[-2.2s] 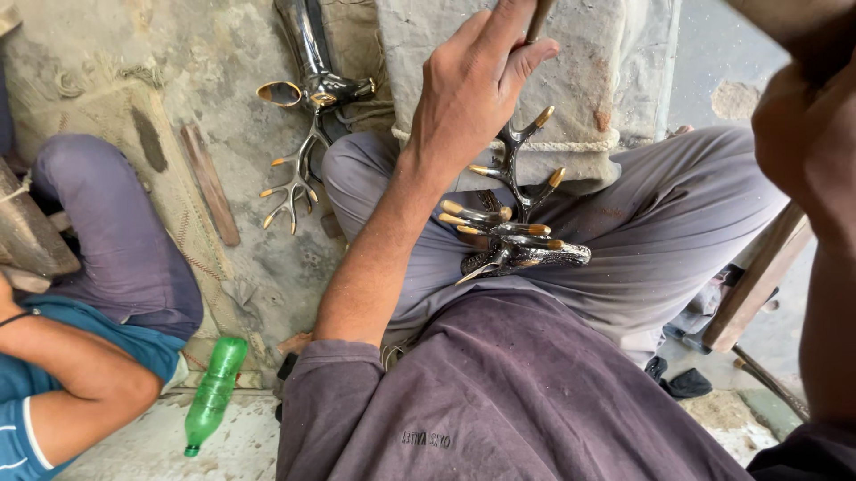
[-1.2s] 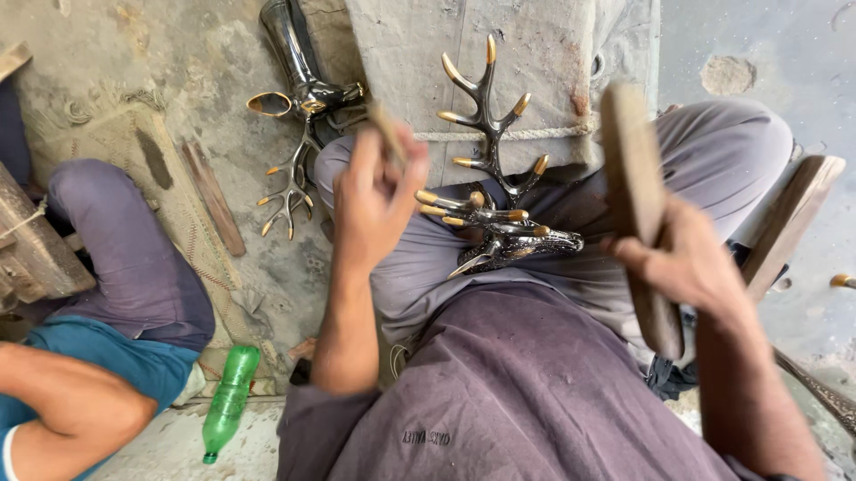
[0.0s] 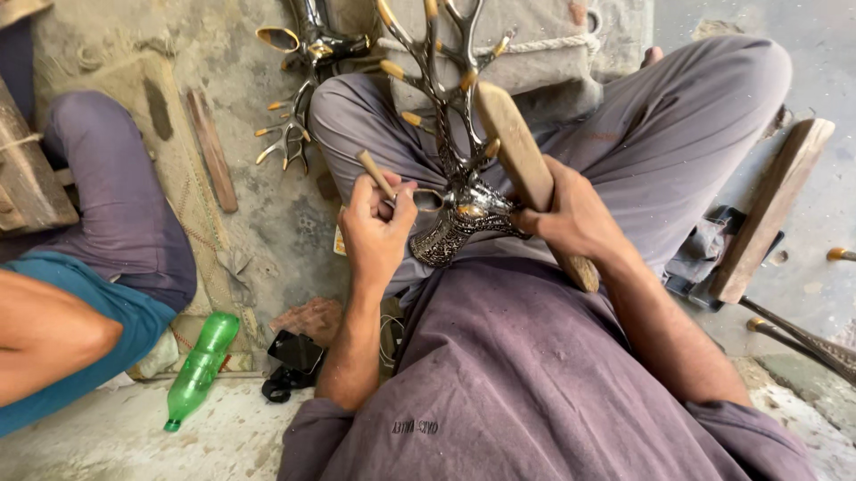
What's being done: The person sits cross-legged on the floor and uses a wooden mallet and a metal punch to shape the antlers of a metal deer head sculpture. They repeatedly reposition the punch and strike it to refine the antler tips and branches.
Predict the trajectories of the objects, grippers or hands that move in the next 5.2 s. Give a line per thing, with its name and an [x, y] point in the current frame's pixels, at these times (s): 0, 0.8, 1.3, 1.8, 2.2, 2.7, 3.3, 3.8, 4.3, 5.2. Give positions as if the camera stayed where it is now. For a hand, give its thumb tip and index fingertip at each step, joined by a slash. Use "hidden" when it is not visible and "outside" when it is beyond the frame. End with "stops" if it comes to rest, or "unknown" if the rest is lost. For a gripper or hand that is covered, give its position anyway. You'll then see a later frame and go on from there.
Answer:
engraved metal deer head with antlers: [465, 198] [454, 169] stops
metal punch: [379, 178] outside outside outside outside outside outside outside outside outside
round-ended wooden mallet: [535, 184] [645, 67] outside outside outside outside outside outside outside outside
left hand: [408, 190]/[399, 181] outside outside outside outside outside outside outside outside outside
right hand: [518, 217]/[522, 173] [603, 111]/[661, 47] [648, 15]/outside outside outside outside outside outside outside outside

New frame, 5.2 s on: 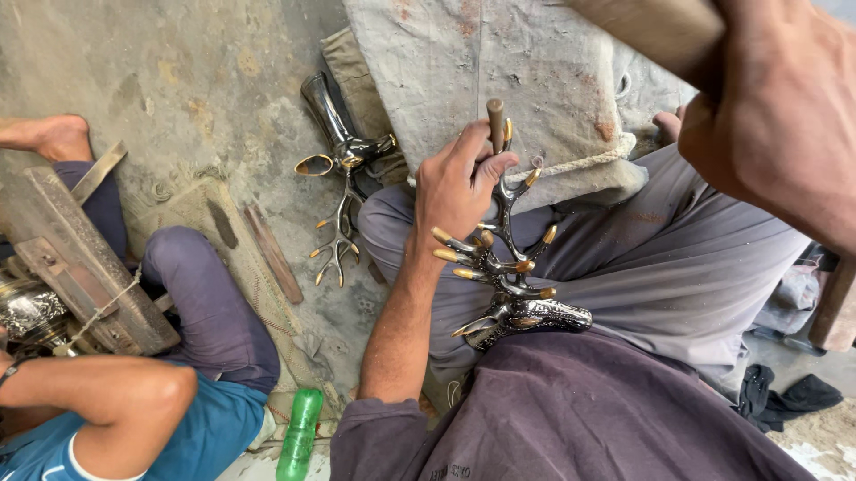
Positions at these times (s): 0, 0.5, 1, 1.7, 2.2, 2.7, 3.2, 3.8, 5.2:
metal punch: [496, 131] [500, 137] [481, 149] [508, 153] [405, 173] [447, 171] [455, 175] [441, 179] [473, 93]
round-ended wooden mallet: [669, 33] [661, 73] [609, 60] [624, 98] [609, 138] [497, 111] [469, 115] [448, 86] [599, 25]
left hand: [516, 156]/[494, 131] [516, 162]/[494, 132] [508, 164]/[485, 160] [525, 183]/[504, 151] [451, 172]/[430, 162] [471, 169]/[454, 170] [470, 165]/[455, 167] [479, 174]/[462, 177] [498, 112]/[466, 83]
right hand: [659, 108]/[682, 30] [670, 93]/[686, 29] [670, 98]/[650, 41] [686, 128]/[655, 86] [725, 162]/[660, 91] [612, 114]/[577, 85] [571, 110]/[541, 90] [544, 103]/[525, 79] [674, 33]/[669, 38]

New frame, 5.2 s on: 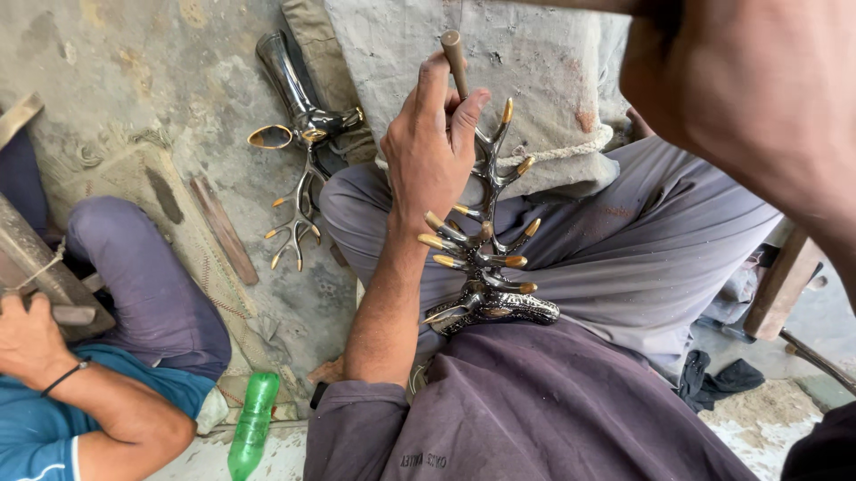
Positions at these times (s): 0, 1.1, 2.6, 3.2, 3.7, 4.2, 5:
engraved metal deer head with antlers: [484, 291] [484, 291] [514, 321] [530, 364] [502, 411] [497, 360] [485, 276]
metal punch: [457, 69] [451, 106] [421, 294] [462, 228] hidden hidden [360, 271]
left hand: [484, 93]/[450, 57] [483, 111]/[455, 115] [507, 336]/[454, 288] [478, 228]/[504, 227] [459, 307]/[486, 318] [481, 270]/[509, 271] [380, 278]/[381, 270]

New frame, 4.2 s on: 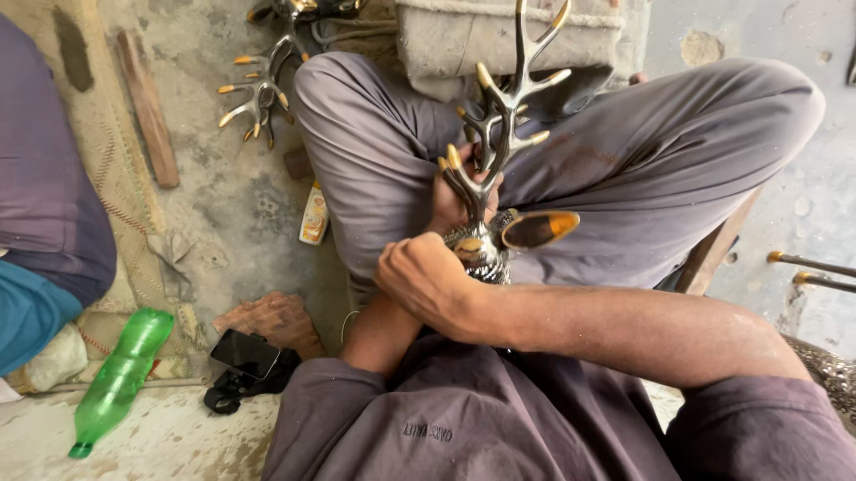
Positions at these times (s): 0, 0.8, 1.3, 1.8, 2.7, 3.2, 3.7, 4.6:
engraved metal deer head with antlers: [476, 238] [486, 133] stops
metal punch: hidden [355, 83] outside outside outside outside outside outside
square-edged wooden mallet: [716, 251] [716, 251] [749, 188] [759, 129] outside outside outside outside
left hand: [478, 135]/[509, 135] [378, 95]/[379, 93] outside outside outside outside outside outside
right hand: [405, 278]/[406, 261] [757, 84]/[783, 66] [717, 182]/[772, 189] [795, 63]/[825, 36] outside outside outside outside

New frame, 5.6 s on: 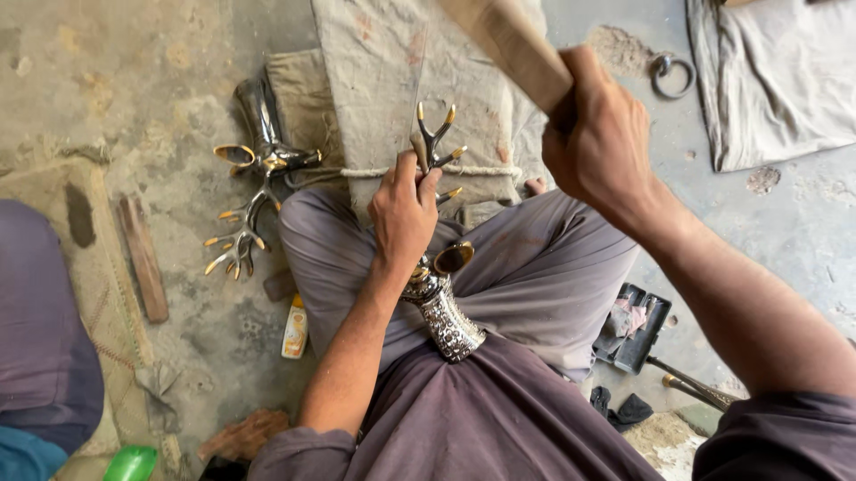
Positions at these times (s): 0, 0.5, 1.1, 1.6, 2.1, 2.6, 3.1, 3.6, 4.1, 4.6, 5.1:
metal punch: [420, 152] [432, 150] [407, 151] [419, 163] [430, 164] [438, 170] [446, 180] [436, 185] [448, 189] [433, 188] [449, 197]
square-edged wooden mallet: [535, 69] [555, 79] [577, 105] [495, 113] [561, 120] [559, 133] [545, 175] [541, 179] [567, 172] [528, 195] [532, 207]
left hand: [439, 171]/[420, 158] [445, 173]/[433, 149] [430, 170]/[410, 155] [440, 178]/[422, 166] [444, 183]/[431, 161] [446, 190]/[434, 160] [445, 194]/[443, 165] [445, 202]/[436, 171] [439, 204]/[445, 176] [443, 209]/[433, 178] [432, 208]/[443, 183]
right hand: [572, 101]/[562, 83] [580, 122]/[575, 105] [560, 163]/[589, 85] [546, 149]/[542, 126] [565, 152]/[566, 134] [575, 167]/[574, 163] [572, 189]/[576, 176] [574, 208]/[572, 195] [566, 227]/[570, 209] [561, 207]/[564, 199] [557, 233]/[562, 215]

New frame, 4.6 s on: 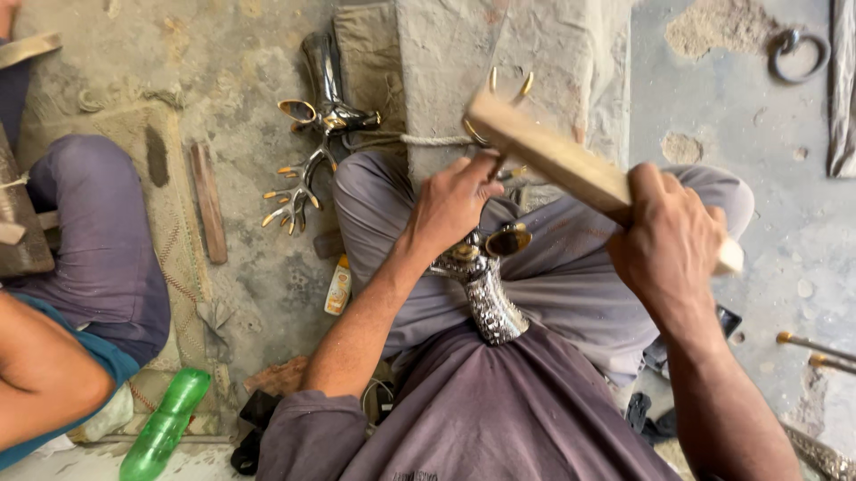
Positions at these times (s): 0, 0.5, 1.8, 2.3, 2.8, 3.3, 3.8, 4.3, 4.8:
metal punch: [496, 167] [511, 178] [500, 190] [466, 192] [471, 201] [471, 207] [461, 217] [406, 168] [436, 173]
square-edged wooden mallet: [602, 184] [603, 199] [594, 208] [581, 179] [590, 191] [553, 174] [573, 195] [584, 124] [577, 130]
left hand: [504, 190]/[497, 157] [492, 188]/[508, 162] [493, 206]/[497, 174] [482, 208]/[467, 193] [483, 212]/[467, 196] [482, 222]/[470, 202] [479, 222]/[464, 212] [430, 175]/[415, 169] [450, 173]/[433, 170]
right hand: [638, 203]/[644, 194] [628, 231]/[638, 212] [629, 227]/[632, 219] [628, 200]/[623, 193] [614, 200]/[614, 192] [613, 203]/[608, 194] [603, 197]/[600, 193] [593, 183]/[604, 124] [567, 128]/[536, 88]

